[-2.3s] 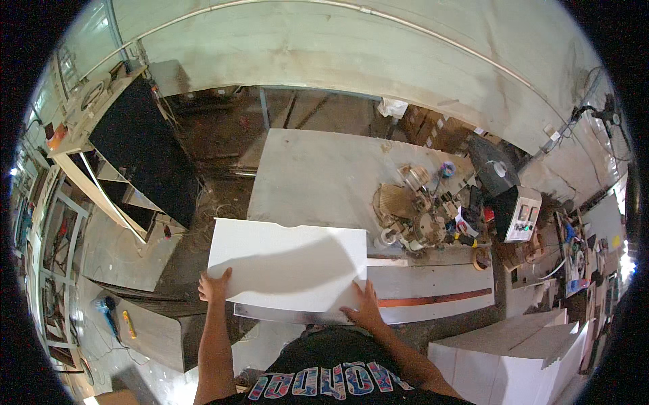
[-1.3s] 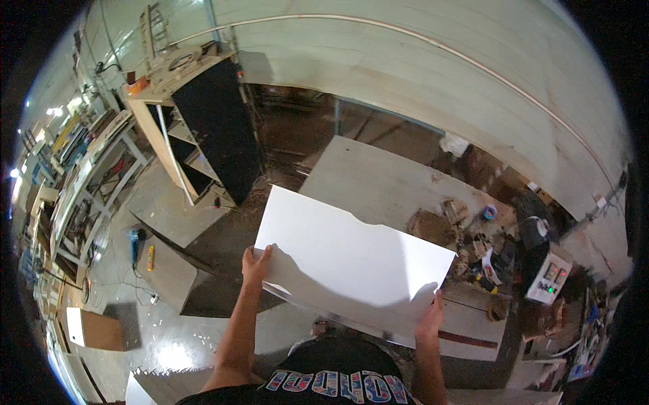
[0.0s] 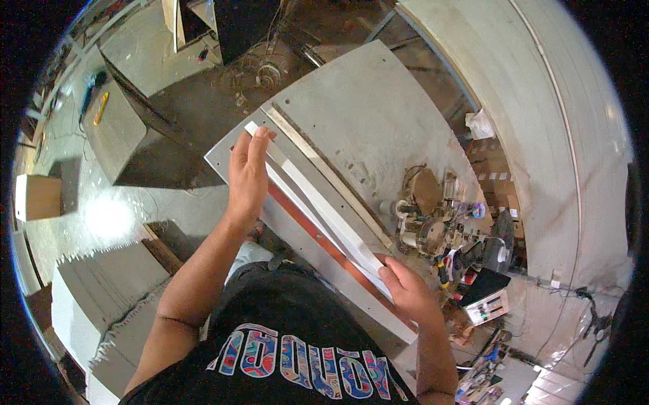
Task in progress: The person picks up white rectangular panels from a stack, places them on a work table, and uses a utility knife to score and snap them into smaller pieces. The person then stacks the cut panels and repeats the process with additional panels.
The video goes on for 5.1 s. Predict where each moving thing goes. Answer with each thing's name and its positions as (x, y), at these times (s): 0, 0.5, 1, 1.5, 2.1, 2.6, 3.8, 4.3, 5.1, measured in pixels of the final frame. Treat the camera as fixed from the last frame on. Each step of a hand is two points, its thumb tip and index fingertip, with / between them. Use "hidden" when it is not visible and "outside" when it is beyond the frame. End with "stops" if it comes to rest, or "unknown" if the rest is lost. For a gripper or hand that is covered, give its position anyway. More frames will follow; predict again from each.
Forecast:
white notched rectangular panel: (316, 211) (314, 204) (309, 202) (313, 201) (313, 200) (311, 200) (328, 221) (333, 236) (325, 204)
left hand: (260, 131)/(272, 141) (257, 130)/(273, 146) (256, 130)/(273, 144) (255, 121)/(275, 138) (256, 121)/(276, 136) (266, 132)/(274, 129) (239, 117)/(260, 118) (238, 107)/(253, 107) (238, 144)/(254, 143)
right hand: (382, 269)/(379, 260) (367, 257)/(360, 246) (358, 251)/(352, 236) (361, 250)/(357, 246) (365, 248)/(366, 257) (360, 240)/(355, 247) (342, 240)/(356, 239) (407, 297)/(441, 274) (401, 247)/(395, 229)

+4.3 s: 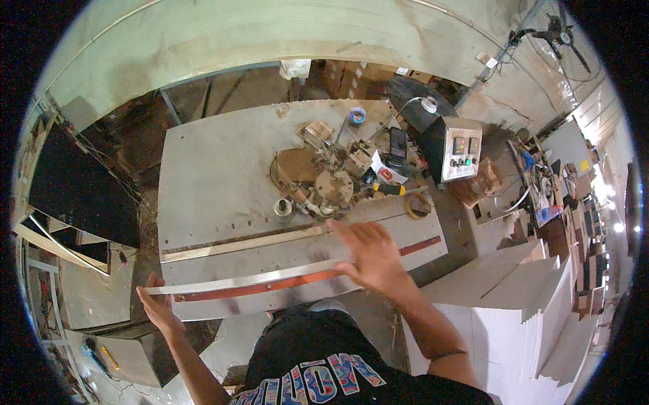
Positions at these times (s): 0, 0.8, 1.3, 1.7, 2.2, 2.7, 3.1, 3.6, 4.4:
white notched rectangular panel: (274, 276) (237, 280) (213, 380) outside outside hidden hidden hidden outside
left hand: (138, 289)/(149, 275) (173, 296)/(185, 281) outside outside outside outside outside outside outside
right hand: (329, 268)/(334, 221) (299, 236)/(289, 227) (216, 307)/(209, 303) (210, 368)/(207, 365) outside outside outside outside outside

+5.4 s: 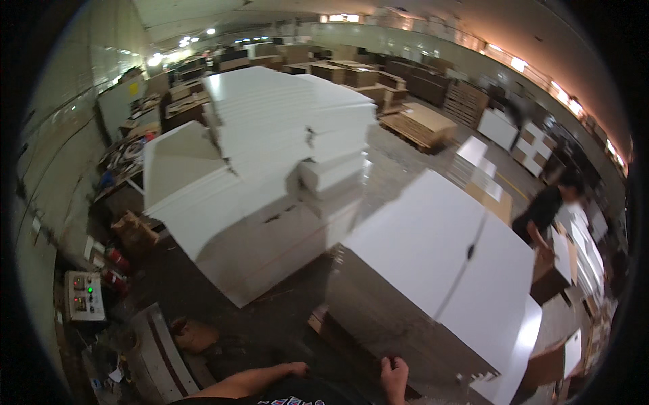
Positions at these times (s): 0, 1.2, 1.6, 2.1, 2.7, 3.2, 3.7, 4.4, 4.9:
white notched rectangular panel: (180, 162) (180, 162) (180, 162) (176, 165) (177, 165) (174, 159) (174, 142) stops
left hand: (310, 378)/(309, 376) (223, 321)/(223, 323) (162, 246)/(163, 247) (149, 170)/(151, 169) (148, 167)/(150, 167) (149, 154)/(153, 154) (165, 226)/(168, 228) (173, 246)/(177, 249) (175, 235)/(179, 238)
right hand: (383, 356)/(383, 355) (216, 235)/(213, 233) (226, 222)/(226, 223) (242, 227)/(243, 226) (229, 219)/(226, 219) (216, 211)/(225, 212) (171, 170)/(184, 170) (169, 164)/(182, 158) (167, 157)/(179, 150)

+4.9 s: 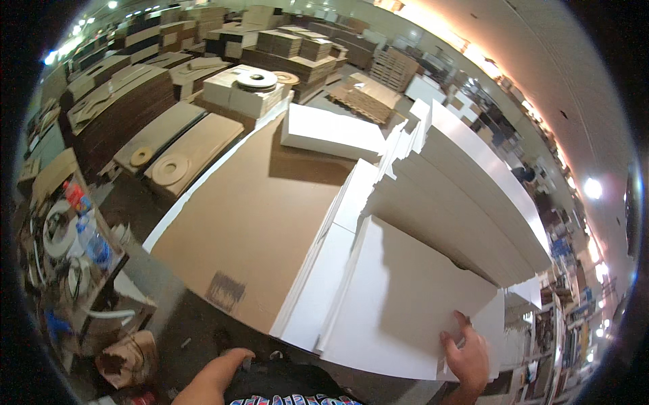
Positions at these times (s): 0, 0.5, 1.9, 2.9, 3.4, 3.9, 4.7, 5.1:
left hand: (258, 360)/(258, 357) (227, 350)/(229, 349) (253, 353)/(253, 351) (232, 343)/(232, 341) (217, 341)/(219, 340) (205, 355)/(214, 360) (242, 352)/(244, 349) (301, 352)/(305, 308)
right hand: (446, 337)/(460, 314) (372, 340)/(393, 319) (402, 350)/(406, 328) (412, 339)/(418, 324) (390, 333)/(402, 315) (372, 335)/(383, 315) outside/(380, 397) outside

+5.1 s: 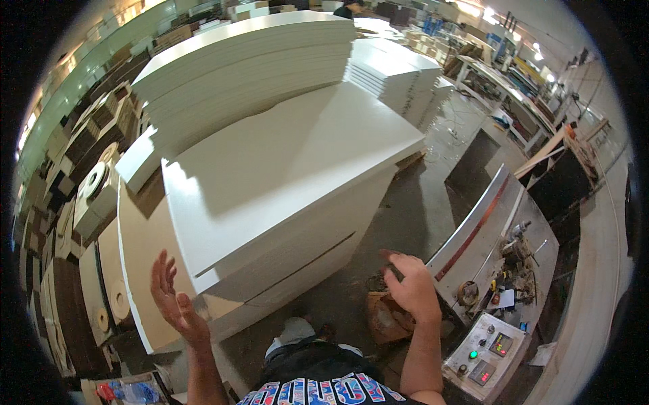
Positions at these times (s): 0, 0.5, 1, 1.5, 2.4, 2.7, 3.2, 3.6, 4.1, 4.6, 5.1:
white notched rectangular panel: (281, 164) (281, 164) (297, 170) (296, 175) (305, 158) (299, 173) (308, 155) (325, 141) (322, 157) (317, 173) (367, 157)
left hand: (180, 291)/(161, 263) (178, 259)/(171, 237) (164, 292)/(157, 269) (168, 284)/(159, 284) (184, 300)/(175, 300) (191, 298)/(176, 290) (239, 258)/(217, 267) (359, 185)/(327, 206) (392, 201)/(367, 201) (400, 214)/(377, 215) (448, 170)/(431, 178)
right hand: (387, 272)/(391, 257) (441, 160)/(435, 153) (433, 113)/(420, 113) (375, 100)/(364, 100) (356, 105)/(344, 90) (360, 98)/(346, 92) (356, 100)/(345, 93) (359, 101)/(345, 91) (370, 101)/(356, 98) (385, 113)/(378, 112) (419, 140)/(399, 147)

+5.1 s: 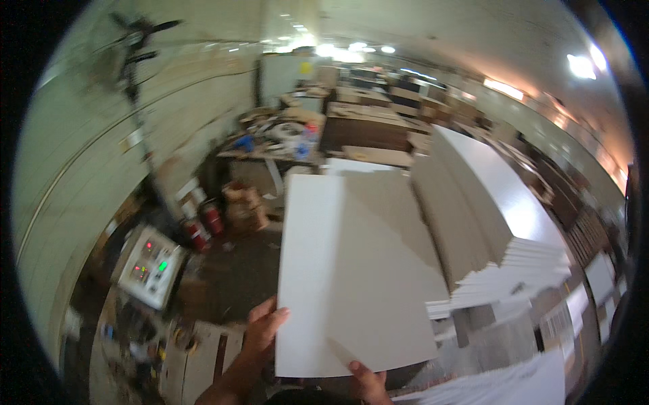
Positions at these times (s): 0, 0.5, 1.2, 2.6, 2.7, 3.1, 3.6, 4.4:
white notched rectangular panel: (353, 270) (237, 350) outside outside outside outside outside outside
left hand: (283, 309)/(293, 300) outside outside unknown
right hand: (350, 363)/(357, 341) (366, 392)/(347, 376) outside outside outside outside (272, 390)/(273, 382) (263, 365)/(254, 346)

